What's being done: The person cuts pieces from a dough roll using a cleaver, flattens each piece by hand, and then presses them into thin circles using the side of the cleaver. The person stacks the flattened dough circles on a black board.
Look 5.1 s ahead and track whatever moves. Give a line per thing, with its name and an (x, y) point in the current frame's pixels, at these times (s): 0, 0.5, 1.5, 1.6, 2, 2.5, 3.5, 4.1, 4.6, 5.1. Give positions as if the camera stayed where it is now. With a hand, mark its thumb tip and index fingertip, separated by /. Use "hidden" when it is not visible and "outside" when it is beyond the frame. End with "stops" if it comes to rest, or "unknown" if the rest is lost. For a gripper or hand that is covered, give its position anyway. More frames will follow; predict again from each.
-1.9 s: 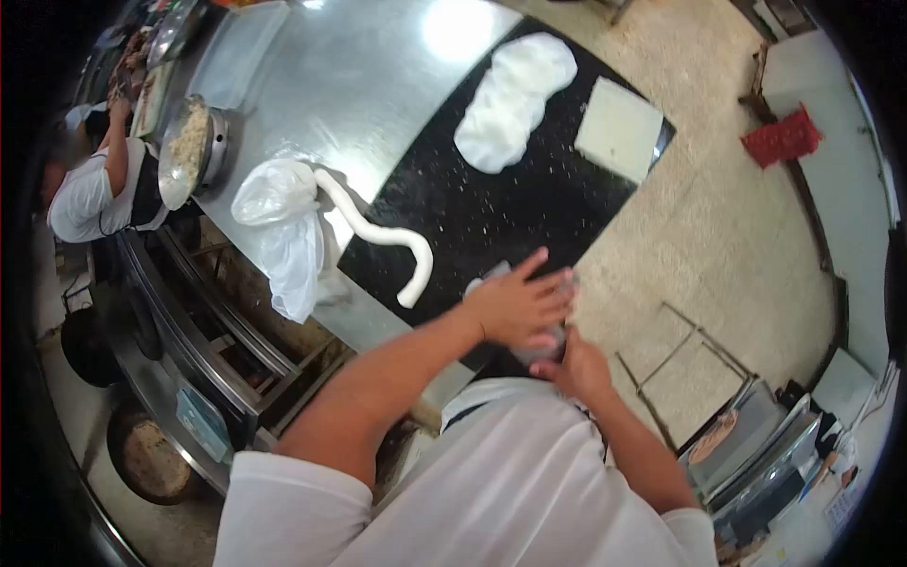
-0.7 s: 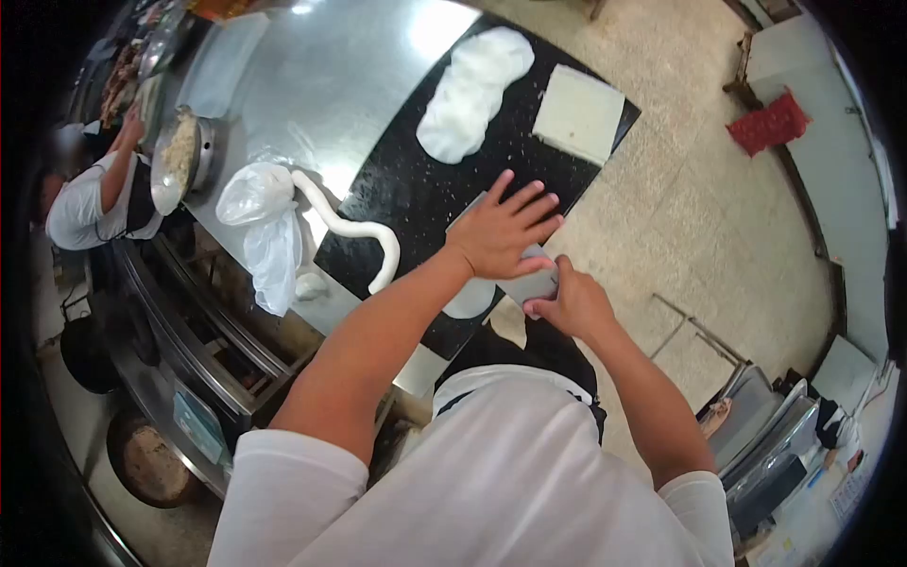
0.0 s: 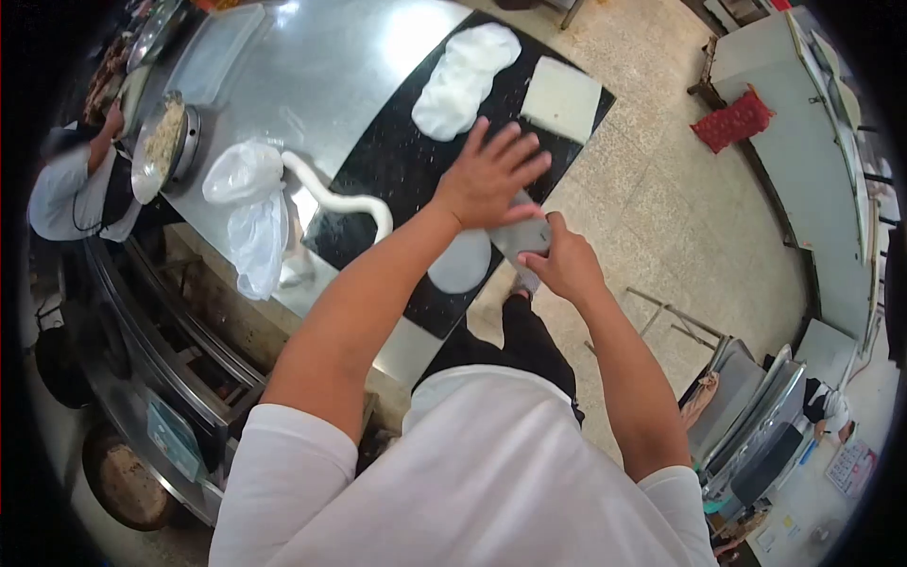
steel cleaver with black handle: (516, 227) (525, 259) (607, 125) (579, 111) (459, 239) (440, 287) (484, 304) (495, 277) (505, 270) (510, 274)
left hand: (538, 207)/(546, 154) (462, 245)/(452, 230) (390, 196)/(350, 178) (391, 242)/(357, 231) (385, 270)/(362, 260) (362, 268)/(358, 286) (511, 286)/(524, 242) (518, 289)/(537, 252) (533, 278)/(546, 240) (537, 285)/(551, 250)
right hand: (522, 254)/(549, 225) (546, 315)/(564, 298) (609, 172)/(604, 174) (585, 151)/(581, 157) (504, 292)/(509, 283) (497, 318)/(504, 310) (513, 314)/(521, 306) (506, 321)/(529, 289) (515, 321)/(540, 294) (519, 315)/(543, 286)

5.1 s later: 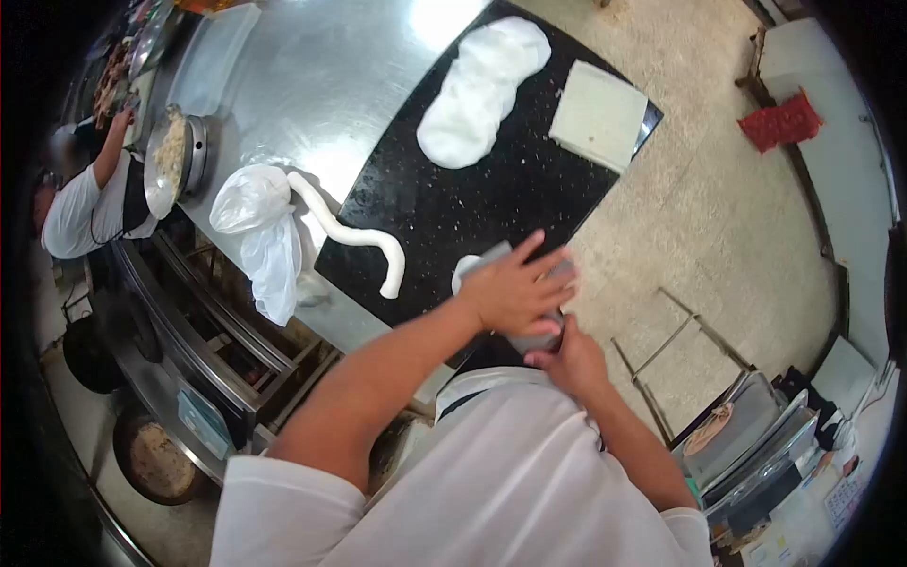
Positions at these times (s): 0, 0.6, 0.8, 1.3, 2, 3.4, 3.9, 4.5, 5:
steel cleaver with black handle: (524, 309) (534, 289) (528, 251) (543, 250) (553, 252) (626, 215) (582, 197) (407, 317) (639, 290)
white dough piece: hidden hidden hidden hidden hidden hidden hidden (340, 341) (383, 339)
left hand: (550, 324)/(570, 288) (562, 304)/(583, 262) (557, 243)/(569, 194) (573, 248)/(588, 198) (565, 221)/(550, 167) (390, 155)/(374, 146) (408, 294)/(376, 283) (371, 309)/(364, 305) (512, 307)/(511, 259)
right hand: (530, 351)/(559, 320) (543, 335)/(572, 302) (539, 291)/(568, 258) (552, 287)/(582, 241) (549, 309)/(581, 291) (657, 267)/(664, 259) (592, 250)/(588, 251) (463, 359)/(467, 348) (642, 352)/(638, 343)

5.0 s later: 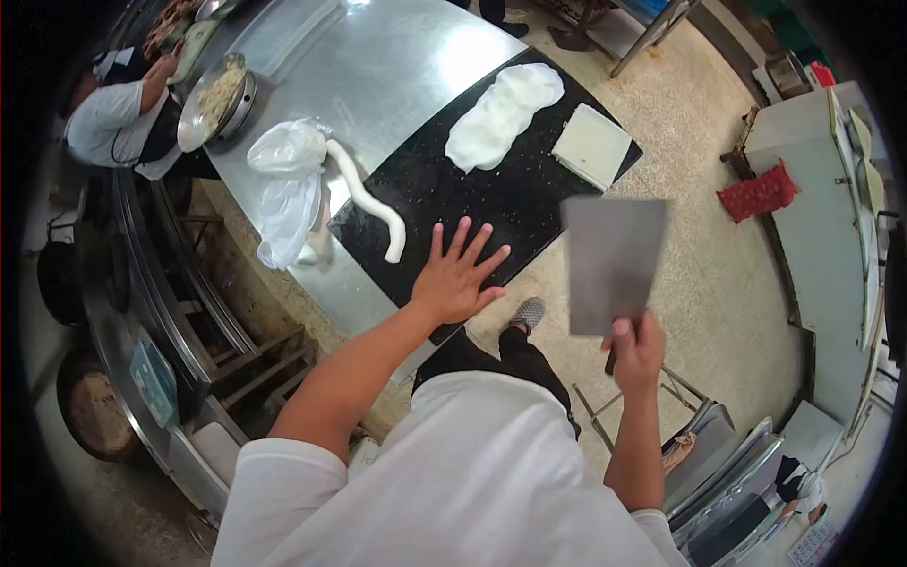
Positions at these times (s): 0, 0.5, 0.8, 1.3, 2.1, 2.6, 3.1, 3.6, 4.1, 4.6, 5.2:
steel cleaver with black handle: (614, 264) (527, 262) (492, 284) (501, 279) (493, 307) (495, 295) (500, 281) (534, 254) (540, 288) (471, 290) (627, 188)
white dough piece: (390, 275) (442, 274) (476, 273) (476, 273) (476, 273) (476, 273) (476, 273) (476, 273) (469, 270) (443, 281) (467, 145)
left hand: (500, 287)/(505, 245) (521, 279)/(530, 230) (513, 278)/(533, 241) (515, 282)/(539, 250) (513, 306)/(534, 272) (522, 286)/(541, 249) (530, 274)/(547, 234) (561, 230)/(573, 184) (485, 257)/(481, 237) (441, 279)/(438, 257) (399, 182)/(387, 172)
right hand: (617, 315)/(612, 314) (540, 296)/(546, 303) (506, 296)/(515, 296) (508, 310)/(538, 281) (499, 348)/(527, 313) (506, 329)/(531, 301) (510, 313)/(534, 287) (532, 284)/(562, 266) (547, 341)/(566, 335) (504, 316)/(512, 291) (632, 230)/(626, 232)

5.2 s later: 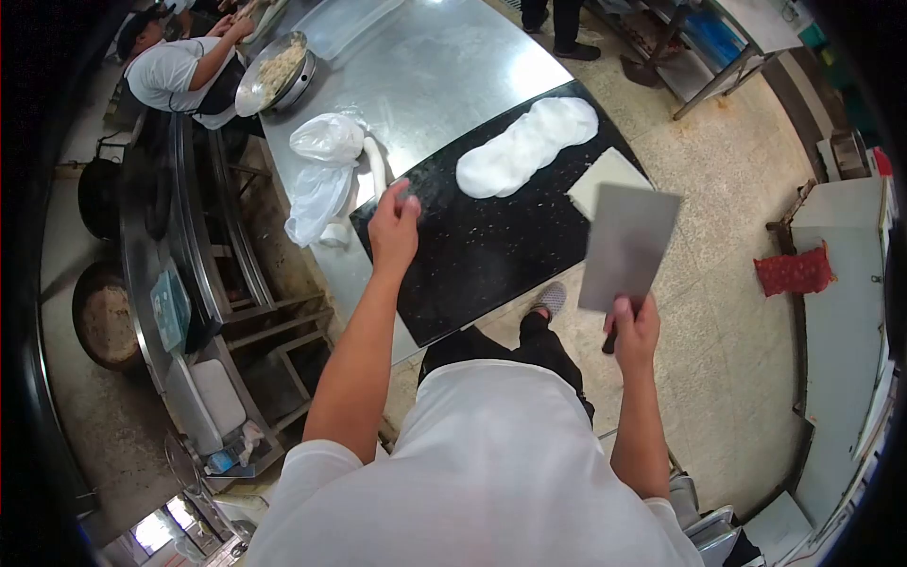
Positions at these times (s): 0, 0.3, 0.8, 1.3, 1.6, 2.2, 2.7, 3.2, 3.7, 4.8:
steel cleaver with black handle: (628, 247) (588, 232) (395, 262) (541, 333) (617, 206) (483, 306) (485, 302) (493, 306) (499, 311) (507, 306)
long white dough roll: (378, 177) (383, 201) stops
white dough piece: hidden hidden (384, 259) (409, 276) (425, 286) (456, 307) stops
left hand: (414, 194)/(407, 182) (408, 267)/(388, 252) (382, 261)/(378, 249) (466, 316)/(471, 289) (512, 293)/(529, 258) (505, 305)/(532, 275) (493, 327)/(529, 308) (507, 323)/(539, 299) (515, 336)/(541, 312) (524, 327)/(554, 300)
right hand: (620, 291)/(616, 290) (578, 268)/(576, 273) (424, 311)/(432, 308) (542, 387)/(547, 387) (611, 247)/(602, 253) (494, 318)/(505, 318) (485, 336)/(524, 313) (486, 346)/(523, 332) (491, 352)/(528, 336) (501, 342)/(531, 332)

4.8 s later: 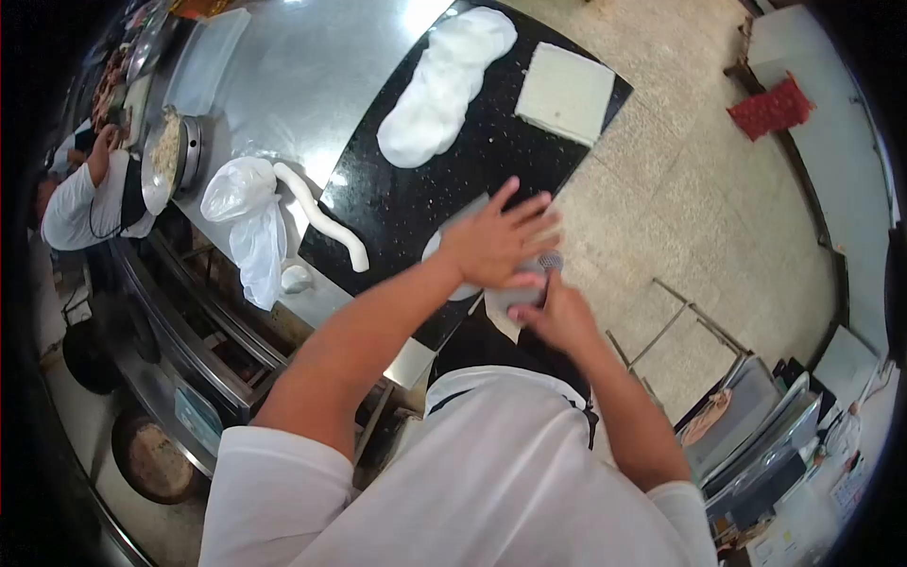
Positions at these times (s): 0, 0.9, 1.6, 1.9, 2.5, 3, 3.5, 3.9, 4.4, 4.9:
steel cleaver with black handle: (505, 266) (489, 205) (567, 165) (577, 113) (358, 282) (573, 280) (551, 173) (479, 277) (484, 266) (498, 272)
white dough piece: (448, 266) (470, 249) (403, 142) (403, 142) hidden hidden hidden hidden hidden hidden
white dough piece: hidden hidden hidden hidden (337, 288) hidden hidden hidden (448, 259) (448, 259)
left hand: (534, 283)/(553, 238) (457, 251)/(451, 235) (361, 182)/(330, 163) (377, 263)/(347, 261) (333, 280)/(329, 271) (473, 295)/(472, 249) (503, 261)/(499, 209) (503, 269)/(515, 220) (507, 273)/(533, 234) (524, 285)/(548, 243)
right hand: (516, 308)/(543, 282) (514, 266)/(534, 249) (608, 219)/(614, 212) (581, 153)/(583, 164) (412, 313)/(419, 306) (584, 349)/(592, 344) (566, 220)/(567, 226) (501, 285)/(514, 278) (498, 304)/(530, 271) (512, 311)/(545, 274)

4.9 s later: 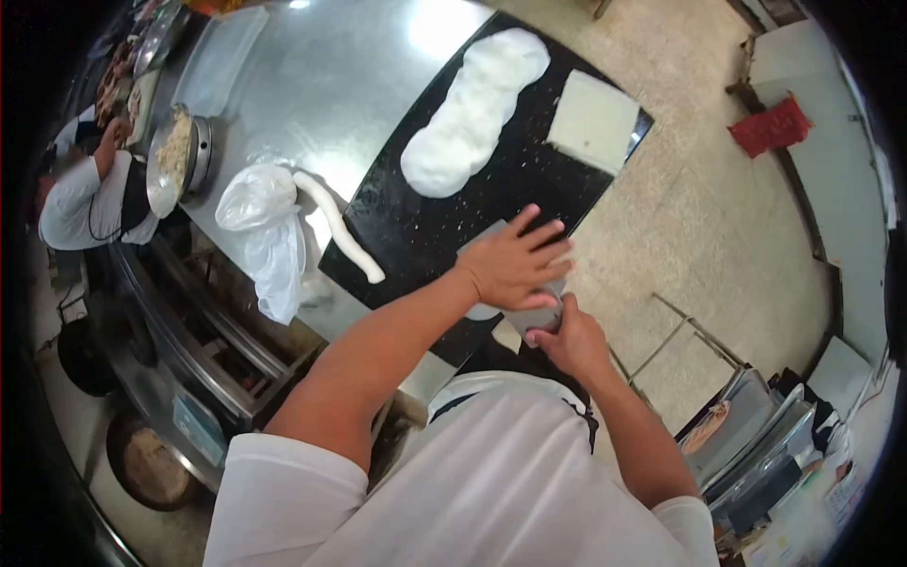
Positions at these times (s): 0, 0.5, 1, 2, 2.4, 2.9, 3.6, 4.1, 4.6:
steel cleaver with black handle: (522, 292) (527, 301) (528, 316) (544, 276) (555, 287) (508, 311) (595, 173) (365, 294) (576, 310)
white dough piece: (480, 308) (480, 308) (480, 308) (480, 308) (482, 281) (457, 250) (417, 181) stops
left hand: (548, 305)/(571, 266) (556, 314)/(577, 277) (559, 327)/(579, 285) (547, 223)/(529, 184) (491, 273)/(482, 255) (416, 231)/(409, 210) (380, 264)/(357, 268) (348, 287)/(340, 277) (486, 326)/(479, 292)
right hand: (533, 330)/(564, 294) (535, 345)/(564, 313) (538, 351)/(560, 318) (538, 330)/(569, 314) (566, 344)/(587, 330) (559, 335)/(561, 308) (599, 224)/(596, 226) (429, 325)/(429, 315) (592, 364)/(598, 361)

